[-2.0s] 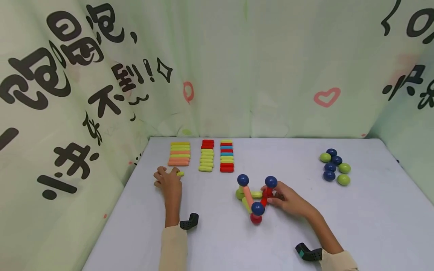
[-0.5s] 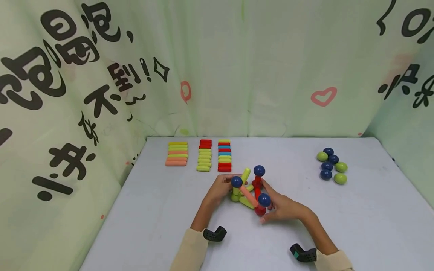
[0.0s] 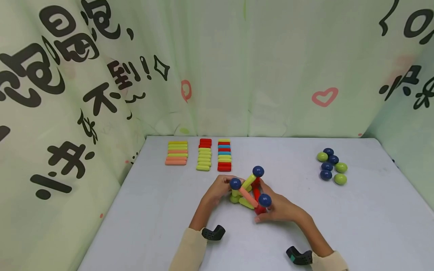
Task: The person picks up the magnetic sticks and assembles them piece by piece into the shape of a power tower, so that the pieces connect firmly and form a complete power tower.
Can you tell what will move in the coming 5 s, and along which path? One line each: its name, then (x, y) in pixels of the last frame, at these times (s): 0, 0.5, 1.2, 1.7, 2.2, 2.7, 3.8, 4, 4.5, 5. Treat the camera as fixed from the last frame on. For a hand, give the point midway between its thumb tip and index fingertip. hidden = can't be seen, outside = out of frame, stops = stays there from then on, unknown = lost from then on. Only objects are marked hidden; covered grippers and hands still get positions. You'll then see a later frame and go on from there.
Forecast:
long lime stick: (249, 181) (248, 180) (243, 181) (248, 186) (247, 188) (246, 190) (245, 193) (246, 194) (246, 194) (250, 193)
long pink stick: (176, 163) (176, 163) (176, 163) (186, 164) (231, 165) (244, 171) (244, 178) stops
left hand: (247, 180) (212, 166) (185, 164) (194, 164) (237, 164) (247, 172) (249, 174) (249, 174) (248, 173) (244, 172)
right hand: (261, 195) (260, 193) (259, 195) (271, 184) (270, 186) (260, 190) stops

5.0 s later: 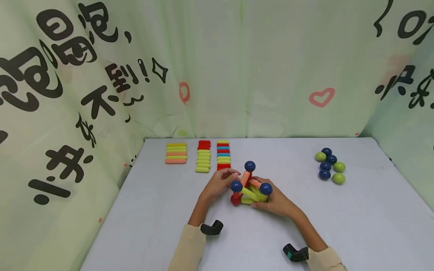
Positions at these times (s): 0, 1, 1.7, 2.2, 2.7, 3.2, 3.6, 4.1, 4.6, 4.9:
short lime stick: (202, 170) (215, 168) (240, 170) (243, 174) (243, 176) (243, 176) (244, 176) (246, 171) (248, 169) (249, 168)
short red stick: (224, 170) (224, 170) (224, 170) (224, 170) (224, 170) (224, 170) (224, 177) (232, 161) (248, 171) (254, 179)
left hand: (243, 173) (222, 169) (246, 172) (247, 175) (239, 169) (231, 171) (232, 177) (240, 162) (253, 171) (258, 178)

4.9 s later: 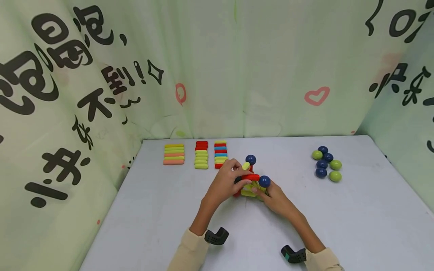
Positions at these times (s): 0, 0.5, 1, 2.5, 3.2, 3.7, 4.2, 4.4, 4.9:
magnetic stick and ball tower: (252, 182) (252, 182) (250, 181) (250, 191) stops
short lime stick: (245, 167) (245, 167) (244, 169) (242, 185) stops
short red stick: (251, 178) (251, 180) (251, 179) (257, 187) (258, 187) (258, 187) (257, 186) (257, 187) (257, 190)
short red stick: (219, 166) (219, 166) hidden (240, 160) (251, 175) stops
left hand: (255, 177) (256, 179) (234, 165) (245, 158) (253, 170) (248, 172) (236, 170) (216, 163) (211, 172)
right hand: (259, 183) (258, 186) (259, 188) (264, 185) (264, 186) (269, 187) (272, 187) (266, 190) (264, 193)

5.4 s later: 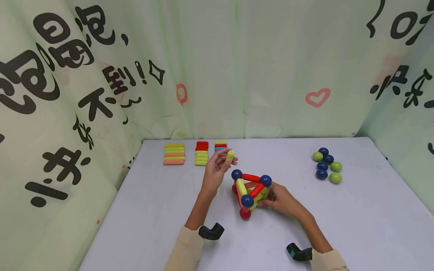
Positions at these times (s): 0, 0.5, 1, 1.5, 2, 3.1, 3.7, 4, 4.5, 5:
magnetic stick and ball tower: (250, 193) (250, 193) (250, 193) (252, 187) (256, 181) (255, 181) (255, 181) (255, 181) (255, 176) (255, 177)
long lime stick: hidden hidden hidden (256, 193) (257, 189) (257, 188) (256, 189) (256, 188) (250, 182) hidden
short lime stick: (241, 187) (241, 187) (241, 187) (242, 179) (248, 171) (249, 169) (248, 170) (249, 169) (253, 163) (253, 163)
short red stick: (257, 190) (257, 191) (257, 190) (256, 186) (258, 180) (258, 180) (257, 181) (257, 180) (253, 174) hidden
short red stick: (251, 178) (251, 178) (252, 178) (255, 173) (262, 170) stops
short lime stick: (230, 157) (238, 164) (238, 166) (243, 158) (253, 152) (253, 152) (253, 152) (255, 152) (268, 151) (267, 154)
short lime stick: (221, 163) (221, 163) (221, 163) (221, 163) (224, 170) (244, 172) (243, 171) (243, 170) (243, 157) (241, 156)
short lime stick: (201, 163) (201, 163) (201, 163) (201, 163) (201, 163) (201, 163) (201, 165) (201, 165) (219, 166) (257, 176)
left hand: (237, 155) (246, 164) (239, 159) (226, 167) (229, 168) (250, 172) (217, 164) (208, 166) (226, 167) (262, 174)

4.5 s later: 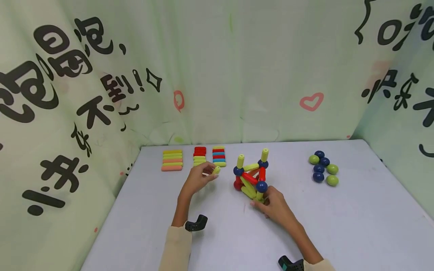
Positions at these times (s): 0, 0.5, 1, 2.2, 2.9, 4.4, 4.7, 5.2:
short lime stick: (251, 167) (251, 167) (249, 167) (248, 169) (247, 169) (243, 170) stops
short lime stick: (264, 155) (264, 158) (263, 158) (261, 158) (262, 158) (249, 153) (248, 153) (245, 157)
short lime stick: (240, 161) (238, 161) (238, 160) (236, 162) (236, 162) (236, 170) (236, 170) (238, 175)
short lime stick: (216, 171) (253, 179) (255, 178) (256, 179) (256, 179) (264, 171) stops
blue magnetic ball: (318, 177) (318, 177) (318, 177) (312, 180) (274, 149) (250, 143) (251, 143) (247, 146)
green magnetic ball: (332, 181) (332, 181) (332, 181) (332, 181) (332, 181) (332, 181) (329, 182) (290, 167)
left hand: (223, 172) (259, 178) (263, 179) (244, 168) (246, 170) (248, 177) (248, 177) (244, 178)
right hand: (261, 198) (256, 199) (257, 200) (314, 177) (279, 149) (333, 178) (329, 179) (293, 165)

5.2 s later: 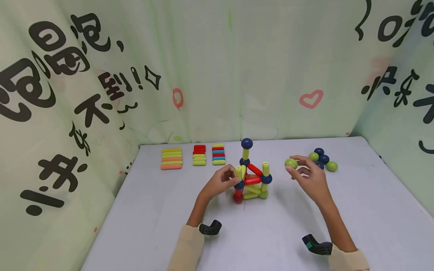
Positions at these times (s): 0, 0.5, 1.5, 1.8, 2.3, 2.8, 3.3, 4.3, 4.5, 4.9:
magnetic stick and ball tower: (251, 178) (250, 179) (252, 183) (253, 181) (253, 178) (251, 179) (251, 179) (251, 179) (247, 180) (241, 181)
long pink stick: (171, 167) (171, 167) (171, 167) (171, 167) (171, 167) (171, 167) (171, 167) (180, 167) (200, 158) (221, 155)
short lime stick: (243, 171) (243, 172) (243, 180) (245, 178) (246, 176) (246, 176) (246, 176) (245, 177) (243, 178) (240, 184)
short red stick: (253, 181) (253, 181) (259, 184) (262, 179) (261, 176) hidden hidden (261, 178) hidden hidden
short red stick: (255, 169) (254, 170) (254, 173) (253, 169) (253, 167) (250, 167) (248, 167) (247, 167) (245, 168) (238, 172)
short lime stick: (245, 154) (245, 155) (240, 162) (239, 160) (239, 159) (239, 159) (239, 159) (238, 160) (234, 162) (226, 171)
short lime stick: (239, 173) (239, 174) (248, 185) (253, 181) stops
short lime stick: (266, 169) (266, 171) (268, 170) (267, 163) (266, 161) hidden hidden (265, 161) (260, 160) (249, 160)
blue magnetic ball: (247, 144) (246, 144) (240, 151) (240, 150) (239, 148) (239, 148) (239, 148) (238, 149) (233, 152) (225, 160)
green magnetic ball: (291, 164) (266, 160) (268, 159) (268, 154) (267, 152) (267, 152) (267, 151) (266, 151) (261, 150) (249, 151)
blue magnetic ball: (319, 166) (319, 166) (319, 166) (306, 174) (281, 163) (253, 168) (256, 168) (256, 168) (255, 169) (253, 171)
left hand: (244, 176) (242, 168) (250, 174) (252, 172) (252, 170) (253, 170) (222, 163) (188, 166) (207, 157) (228, 157)
right hand: (294, 163) (270, 161) (316, 167) (306, 171) (282, 163) (257, 168) (265, 164) (269, 163) (264, 162) (253, 163)

